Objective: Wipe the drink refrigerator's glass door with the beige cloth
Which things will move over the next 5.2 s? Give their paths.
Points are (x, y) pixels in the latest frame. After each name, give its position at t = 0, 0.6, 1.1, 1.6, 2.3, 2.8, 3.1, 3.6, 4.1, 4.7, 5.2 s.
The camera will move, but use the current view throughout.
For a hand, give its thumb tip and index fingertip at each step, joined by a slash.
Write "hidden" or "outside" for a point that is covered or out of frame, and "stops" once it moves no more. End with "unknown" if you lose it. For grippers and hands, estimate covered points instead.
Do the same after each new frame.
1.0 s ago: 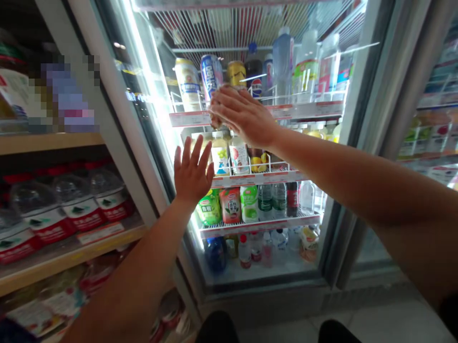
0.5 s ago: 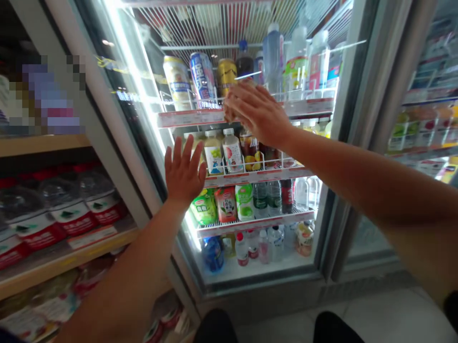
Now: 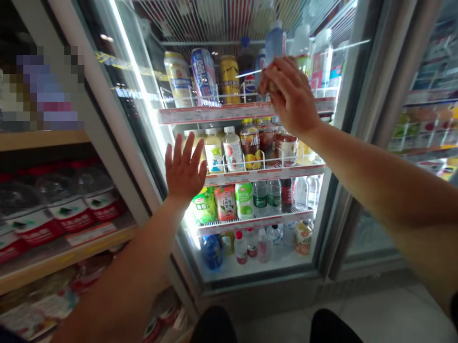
beige patterned cloth: (272, 80) (295, 112) (297, 127) (254, 147) (191, 140) (211, 142) (234, 134) (248, 111) (264, 92) (242, 65) (226, 77)
left hand: (205, 163)/(204, 140) (206, 162)/(203, 141) (206, 162)/(203, 141) (206, 162)/(203, 141) (211, 176)/(210, 154) (220, 157)/(214, 142) (239, 150)/(250, 138) (252, 136)/(264, 114) (260, 110)/(276, 87) (235, 95)/(243, 71) (229, 106)/(235, 81)
right hand: (270, 98)/(258, 77) (296, 122)/(286, 107) (300, 135)/(290, 119) (261, 157)/(244, 143) (207, 150)/(182, 124) (288, 111)/(285, 83) (290, 111)/(283, 84) (289, 112)/(284, 82) (291, 111)/(283, 86) stops

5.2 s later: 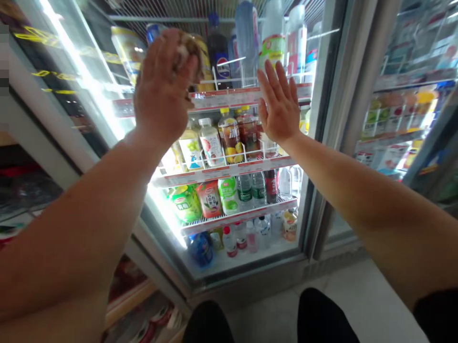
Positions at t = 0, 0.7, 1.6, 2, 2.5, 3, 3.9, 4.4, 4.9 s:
beige patterned cloth: (186, 59) (205, 120) (193, 118) (197, 122) (166, 136) (124, 127) (174, 119) (162, 60) (230, 94)
left hand: (195, 95)/(198, 65) (196, 134)/(211, 123) (183, 131)/(196, 123) (187, 135)/(197, 126) (165, 153)/(174, 143) (138, 156)/(145, 137) (166, 141)/(188, 122) (169, 100)/(191, 64) (222, 115)/(226, 68)
right hand: (264, 101)/(254, 72) (264, 102)/(255, 73) (264, 101)/(257, 74) (265, 101)/(258, 74) (264, 101)/(256, 74) (265, 101)/(258, 74) (262, 103)/(254, 70) (262, 107)/(253, 77) (231, 138)/(211, 110)

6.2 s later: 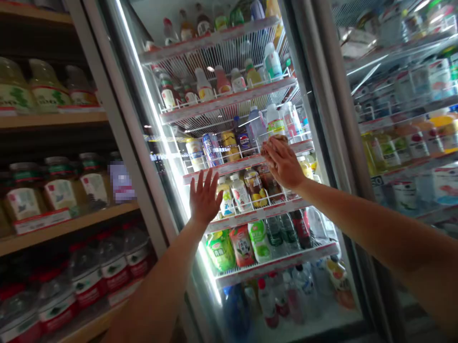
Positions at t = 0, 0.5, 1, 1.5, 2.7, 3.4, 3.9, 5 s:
beige patterned cloth: (274, 146) (256, 180) (244, 204) (239, 201) (251, 200) (244, 256) (237, 235) (219, 192)
left hand: (222, 190)/(218, 172) (223, 202)/(220, 186) (223, 219)/(218, 203) (223, 219)/(219, 203) (221, 227)/(217, 211) stops
right hand: (269, 161)/(262, 147) (261, 188)/(250, 188) (249, 220)/(231, 214) (246, 213)/(230, 204) (256, 218)/(240, 209) (253, 268)/(239, 266) (246, 254)/(233, 252) (226, 205)/(208, 199)

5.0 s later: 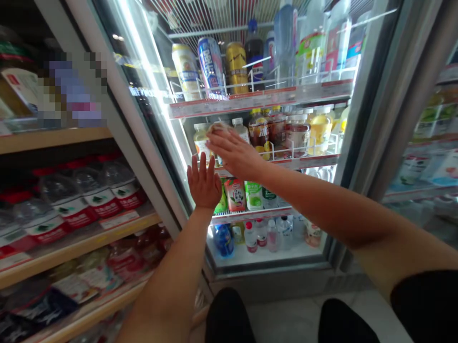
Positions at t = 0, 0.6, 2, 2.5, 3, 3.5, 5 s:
beige patterned cloth: (217, 132) (252, 148) (290, 136) (293, 146) (284, 167) (281, 174) (226, 107)
right hand: (224, 150)/(202, 138) (254, 167)/(237, 160) (286, 152)/(279, 131) (290, 158)/(285, 138) (286, 175)/(277, 161) (284, 183)/(274, 172) (226, 136)/(207, 116)

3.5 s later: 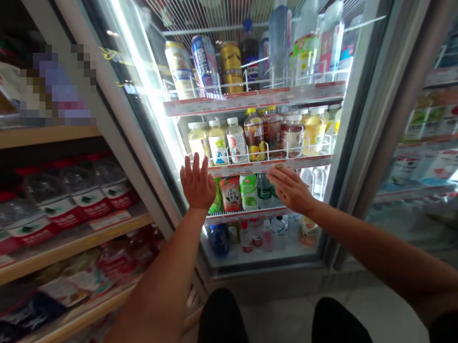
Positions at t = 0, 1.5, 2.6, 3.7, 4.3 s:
beige patterned cloth: (275, 174) (219, 106) (238, 168) (249, 178) (275, 168)
right hand: (278, 183)/(268, 172) (219, 136)/(199, 115) (248, 183)/(228, 177) (255, 194)/(240, 188) (280, 179)/(266, 173)

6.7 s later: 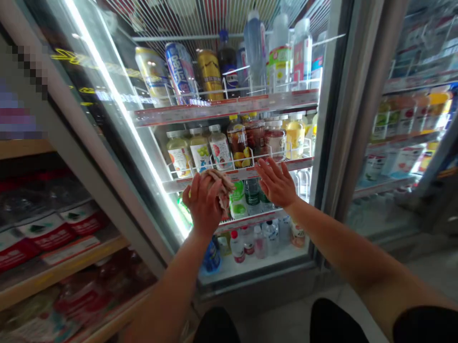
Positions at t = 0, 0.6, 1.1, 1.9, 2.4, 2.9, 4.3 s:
beige patterned cloth: (216, 189) (240, 192) (238, 202) (199, 206) (185, 215) (206, 208) (236, 156)
left hand: (218, 194)/(221, 183) (244, 204)/(251, 193) (238, 214)/(247, 202) (203, 222)/(214, 209) (190, 230)/(194, 217) (209, 225)/(214, 210) (240, 166)/(246, 153)

